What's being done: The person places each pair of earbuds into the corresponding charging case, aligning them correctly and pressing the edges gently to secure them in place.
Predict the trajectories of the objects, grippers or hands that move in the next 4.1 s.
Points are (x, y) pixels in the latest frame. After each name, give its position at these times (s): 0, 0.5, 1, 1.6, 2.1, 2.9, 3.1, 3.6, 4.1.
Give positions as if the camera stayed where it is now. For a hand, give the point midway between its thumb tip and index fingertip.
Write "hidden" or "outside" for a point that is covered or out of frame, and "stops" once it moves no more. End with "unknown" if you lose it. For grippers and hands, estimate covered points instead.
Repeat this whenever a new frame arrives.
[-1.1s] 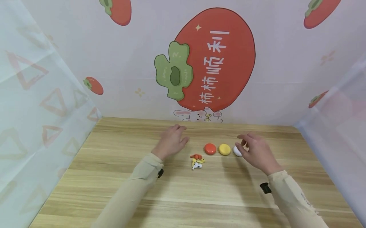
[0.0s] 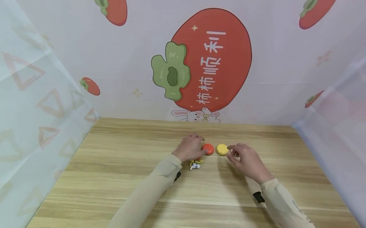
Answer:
red charging case: (208, 149) (208, 149) (208, 149) (208, 146) (207, 142) (204, 141) (204, 141) (206, 140) (204, 143)
left hand: (206, 146) (209, 149) (208, 151) (208, 148) (206, 144) (205, 142) (204, 142) (203, 142) (202, 140)
right hand: (228, 154) (227, 155) (226, 155) (225, 153) (221, 146) (207, 143) (206, 143) (208, 143) (206, 146)

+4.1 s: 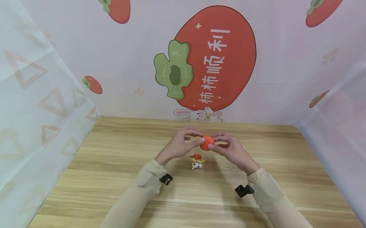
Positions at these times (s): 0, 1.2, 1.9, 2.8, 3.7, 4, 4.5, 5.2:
red charging case: (207, 143) (207, 136) (206, 137) (203, 132) stops
left hand: (204, 140) (205, 136) (204, 139) (200, 134) (201, 134) (201, 134) (201, 131) (202, 129)
right hand: (209, 146) (209, 142) (208, 141) (207, 135) stops

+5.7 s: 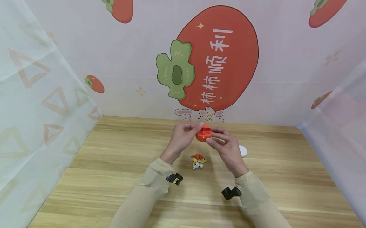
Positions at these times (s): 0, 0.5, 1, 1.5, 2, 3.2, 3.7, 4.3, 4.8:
red earbud: (196, 156) (196, 156) (196, 156) (196, 156) hidden (197, 156) (194, 154) (191, 148) (190, 143)
left hand: (203, 128) (204, 128) (196, 126) (195, 140) (199, 152) (199, 158) (196, 155) (193, 148) (193, 143)

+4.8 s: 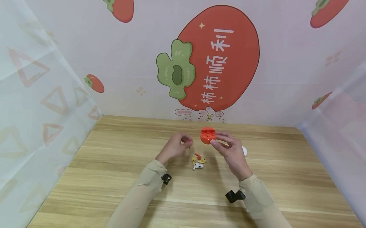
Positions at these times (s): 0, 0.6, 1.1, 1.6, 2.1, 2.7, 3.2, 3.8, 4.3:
red earbud: (190, 143) (192, 142) (192, 140) (192, 136) (192, 135) (192, 134) (192, 131) (197, 128) (203, 131)
left hand: (193, 143) (193, 142) (193, 141) (192, 138) (193, 136) (193, 136) (193, 133) (198, 130) (204, 133)

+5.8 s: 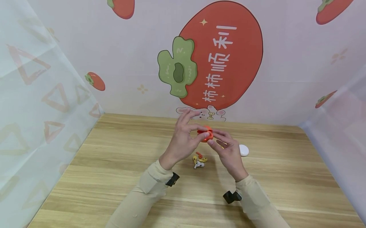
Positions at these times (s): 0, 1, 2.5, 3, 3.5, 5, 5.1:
red earbud: (208, 132) (208, 132) (212, 130) (211, 131) (212, 131) (216, 131) (216, 131)
left hand: (209, 133) (209, 136) (203, 136) (202, 135) (203, 136) (201, 155) (200, 155)

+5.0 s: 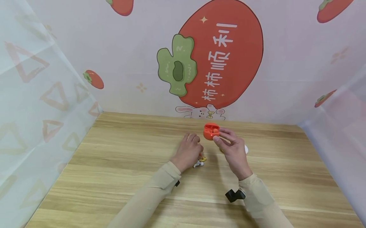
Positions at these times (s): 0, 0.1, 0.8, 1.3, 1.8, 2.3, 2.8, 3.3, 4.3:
red earbud: hidden hidden (201, 150) (198, 143) (197, 137) (196, 134) (196, 133) (195, 134) (194, 131)
left hand: (200, 154) (199, 154) (202, 152) (202, 145) (201, 140) (199, 135) (199, 135) (198, 134) (195, 130)

